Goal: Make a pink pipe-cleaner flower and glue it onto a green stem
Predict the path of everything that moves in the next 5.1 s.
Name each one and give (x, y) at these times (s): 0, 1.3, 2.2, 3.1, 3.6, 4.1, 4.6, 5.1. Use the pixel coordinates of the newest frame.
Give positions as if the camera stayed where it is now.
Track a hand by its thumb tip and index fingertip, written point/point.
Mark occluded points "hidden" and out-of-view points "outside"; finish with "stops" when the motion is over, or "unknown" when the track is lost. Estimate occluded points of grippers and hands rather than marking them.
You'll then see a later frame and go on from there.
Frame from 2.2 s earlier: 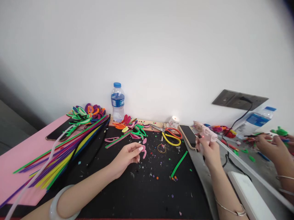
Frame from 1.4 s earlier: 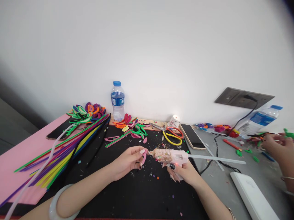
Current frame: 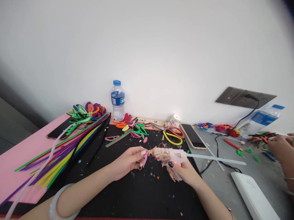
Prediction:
left hand: (146, 151)/(148, 156) (146, 152)/(148, 156) (147, 155)/(142, 166) (146, 154)/(142, 166) (146, 155)/(142, 166) (146, 156)/(142, 167) (146, 154)/(143, 165) (146, 152)/(147, 160)

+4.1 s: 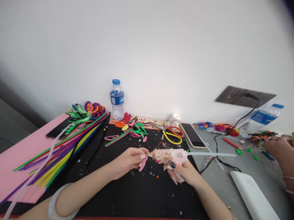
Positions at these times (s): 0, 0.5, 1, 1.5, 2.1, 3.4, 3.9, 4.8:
pink hot glue gun: (172, 156) (172, 157) (172, 158) (172, 159) (172, 158) (173, 155) (190, 137) (220, 147)
left hand: (146, 156)/(142, 167) (146, 153)/(142, 164) (146, 152)/(146, 159) (146, 152)/(146, 159) (146, 153)/(148, 157) (147, 158)/(144, 167) (146, 155)/(145, 162) (145, 152)/(149, 154)
right hand: (171, 163)/(167, 168) (173, 166)/(167, 170) (171, 167)/(166, 171) (171, 167)/(166, 170) (170, 166)/(167, 170) (170, 162)/(166, 165) (185, 142)/(182, 145) (217, 148)/(223, 147)

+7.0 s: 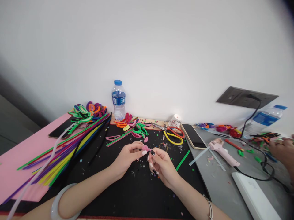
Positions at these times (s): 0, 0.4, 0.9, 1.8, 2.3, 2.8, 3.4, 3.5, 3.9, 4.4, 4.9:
pink pipe-cleaner petal piece: (147, 149) (147, 150) (148, 151) (148, 153) (147, 155) (147, 156) (146, 157) (146, 157) (145, 157) (145, 159) (147, 157)
left hand: (146, 151)/(148, 151) (146, 150)/(147, 151) (146, 152)/(146, 154) (145, 153)/(146, 156) (143, 153)/(146, 156) (143, 154)/(146, 157) (142, 154)/(145, 157) stops
right hand: (152, 151)/(151, 159) (152, 152)/(151, 160) (154, 152)/(155, 160) (154, 153)/(154, 161) (154, 153)/(153, 162) (153, 153)/(152, 162) (151, 154)/(150, 164) (150, 154)/(150, 164) (150, 155)/(149, 165) (149, 157)/(148, 167) (152, 154)/(153, 163)

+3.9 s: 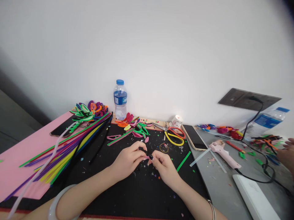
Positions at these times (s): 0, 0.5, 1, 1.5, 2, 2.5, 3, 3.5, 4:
left hand: (143, 156)/(146, 159) (144, 157)/(146, 161) (144, 156)/(146, 160) (144, 158)/(146, 161) (145, 159)/(146, 163) (145, 157)/(146, 157) (145, 154)/(147, 151) (143, 154)/(148, 152) (144, 156)/(147, 149)
right hand: (151, 156)/(150, 166) (150, 157)/(150, 167) (153, 154)/(155, 164) (152, 157)/(155, 165) (152, 159)/(154, 166) (154, 151)/(157, 160) (155, 152)/(157, 160) (154, 154)/(156, 162) (154, 155)/(156, 164)

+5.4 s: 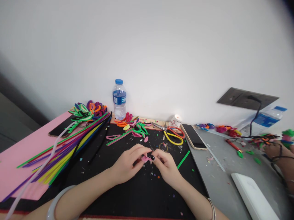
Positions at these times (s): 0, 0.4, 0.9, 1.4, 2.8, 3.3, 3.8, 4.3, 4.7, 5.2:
left hand: (142, 159)/(150, 152) (143, 158)/(150, 150) (143, 153)/(145, 156) (144, 155)/(146, 158) stops

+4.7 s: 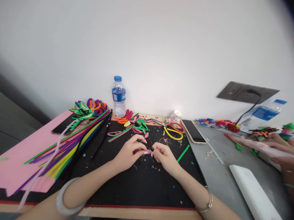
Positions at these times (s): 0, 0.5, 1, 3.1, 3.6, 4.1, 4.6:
pink hot glue gun: (257, 146) (257, 146) (257, 146) hidden (173, 143) (170, 145) (169, 145)
pink pipe-cleaner petal piece: (149, 152) (149, 151) (150, 149) (148, 145) (148, 145) stops

